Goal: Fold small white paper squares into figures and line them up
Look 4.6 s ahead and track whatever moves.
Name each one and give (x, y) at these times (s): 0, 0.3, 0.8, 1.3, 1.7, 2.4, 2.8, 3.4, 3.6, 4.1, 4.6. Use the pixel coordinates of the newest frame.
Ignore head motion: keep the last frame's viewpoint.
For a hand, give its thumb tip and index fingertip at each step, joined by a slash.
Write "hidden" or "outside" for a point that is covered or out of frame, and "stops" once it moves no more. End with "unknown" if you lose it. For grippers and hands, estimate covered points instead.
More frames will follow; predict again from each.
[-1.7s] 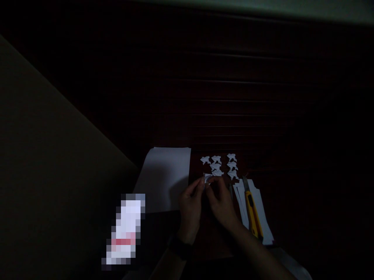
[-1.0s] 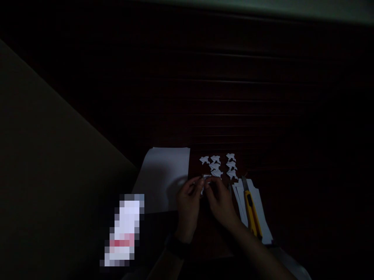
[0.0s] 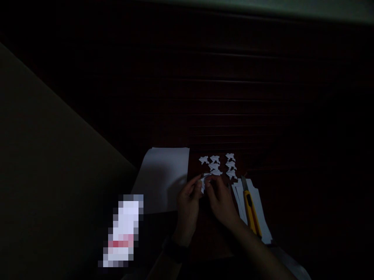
small folded white paper figure: (204, 184) (204, 183) (204, 184) (205, 183) (205, 183) (204, 182) (202, 182) (200, 189) stops
left hand: (201, 184)/(200, 176) (202, 185)/(202, 176) (202, 184)/(201, 176) (202, 184)/(203, 176) (202, 184)/(201, 175) (203, 187)/(198, 175) (199, 182)/(202, 180) (199, 182)/(201, 183) stops
right hand: (210, 185)/(207, 182) (210, 186)/(206, 182) (210, 185)/(206, 178) (211, 184)/(208, 177) (211, 185)/(212, 174) (212, 183)/(214, 176) (205, 191)/(211, 180) (210, 184)/(207, 183) (208, 186)/(207, 188) (208, 185)/(210, 187) (210, 185)/(212, 181)

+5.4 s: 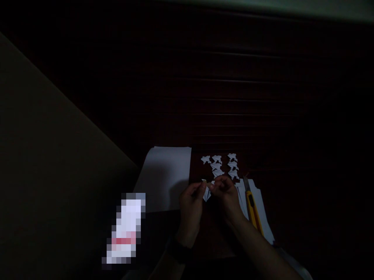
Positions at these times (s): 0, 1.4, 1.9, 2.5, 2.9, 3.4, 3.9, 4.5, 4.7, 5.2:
right hand: (212, 186)/(217, 180) (212, 187)/(211, 187) (212, 188)/(213, 189) (211, 188)/(215, 191) (215, 189)/(216, 192) (215, 187)/(214, 192) (212, 189)/(215, 191) (215, 186)/(218, 194) (211, 190)/(213, 193) (213, 189)/(220, 198)

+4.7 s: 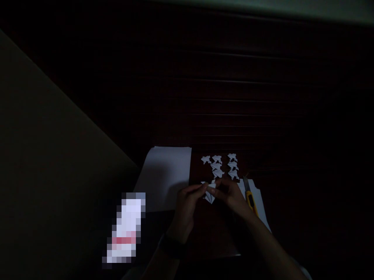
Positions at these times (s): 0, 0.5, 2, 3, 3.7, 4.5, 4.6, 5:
small folded white paper figure: (210, 193) (212, 195) (208, 186) (211, 186) (212, 193) (213, 184) (216, 186) (216, 186)
right hand: (211, 189)/(213, 192) (213, 188)/(220, 197) (212, 182)/(212, 187) (208, 193)/(211, 185) (208, 196)/(208, 186) (213, 192)/(214, 168) (214, 192)/(212, 173) (219, 188)/(213, 181)

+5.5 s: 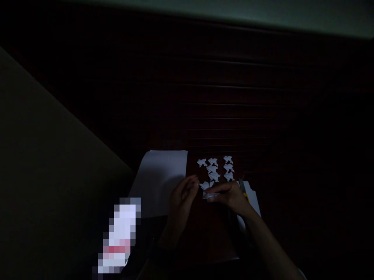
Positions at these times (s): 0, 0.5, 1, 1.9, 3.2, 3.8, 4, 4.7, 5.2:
small folded white paper figure: (208, 191) (206, 198) (204, 197) (209, 191) (211, 196) (210, 191) (205, 194) (208, 190) (205, 196)
left hand: (199, 186)/(200, 179) (203, 190)/(202, 186) (202, 190)/(201, 188) (207, 194)/(206, 185) (206, 196)/(210, 189) (206, 191)/(205, 182) (210, 198)/(206, 180) (205, 189)/(204, 182) (204, 197)/(209, 197)
right hand: (209, 201)/(207, 192) (207, 204)/(204, 196) (204, 203)/(203, 197) (208, 197)/(217, 183) (206, 205)/(206, 187) (209, 196)/(208, 183) (212, 200)/(205, 183) (205, 196)/(206, 183) (207, 200)/(204, 189)

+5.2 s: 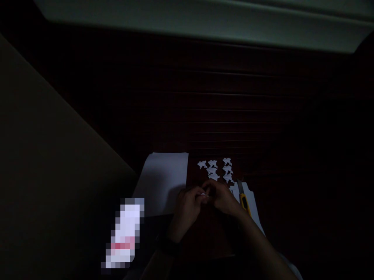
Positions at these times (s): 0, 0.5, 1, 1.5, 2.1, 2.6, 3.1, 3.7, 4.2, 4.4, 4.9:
small folded white paper figure: (205, 195) (206, 197) (203, 189) (205, 188) (205, 189) (205, 191) (206, 191) (208, 193) (207, 192) stops
left hand: (203, 196)/(209, 197) (206, 199)/(209, 200) (201, 186)/(201, 182) (204, 190)/(204, 183) (203, 189)/(203, 182) (202, 191)/(203, 187) (205, 192)/(206, 190) (206, 194)/(208, 192) (205, 193)/(207, 193) (205, 192)/(207, 192) (202, 191)/(207, 192)
right hand: (206, 200)/(204, 189) (206, 204)/(203, 188) (207, 189)/(204, 183) (209, 189)/(206, 182) (208, 189)/(206, 184) (207, 194)/(206, 188) (209, 193)/(208, 188) (209, 196)/(211, 191) (208, 195)/(211, 193) (208, 194)/(210, 192) (208, 192)/(208, 191)

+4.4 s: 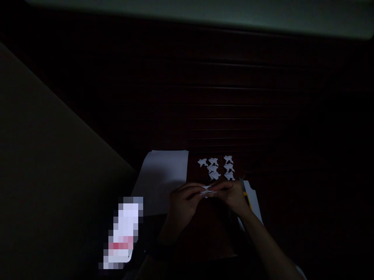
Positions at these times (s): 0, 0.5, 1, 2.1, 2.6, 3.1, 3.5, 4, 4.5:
left hand: (205, 192)/(207, 191) (202, 190)/(207, 191) (202, 190)/(206, 189) (205, 192)/(208, 186) (202, 189)/(205, 186) (210, 196)/(207, 179) (211, 192)/(208, 182) (211, 191)/(209, 183) (213, 193)/(212, 185)
right hand: (209, 194)/(211, 191) (208, 191)/(208, 190) (208, 193)/(207, 189) (209, 188)/(210, 187) (207, 190)/(208, 186) (210, 187)/(211, 186) (210, 187)/(209, 187) (210, 188)/(210, 189) (210, 189)/(215, 183)

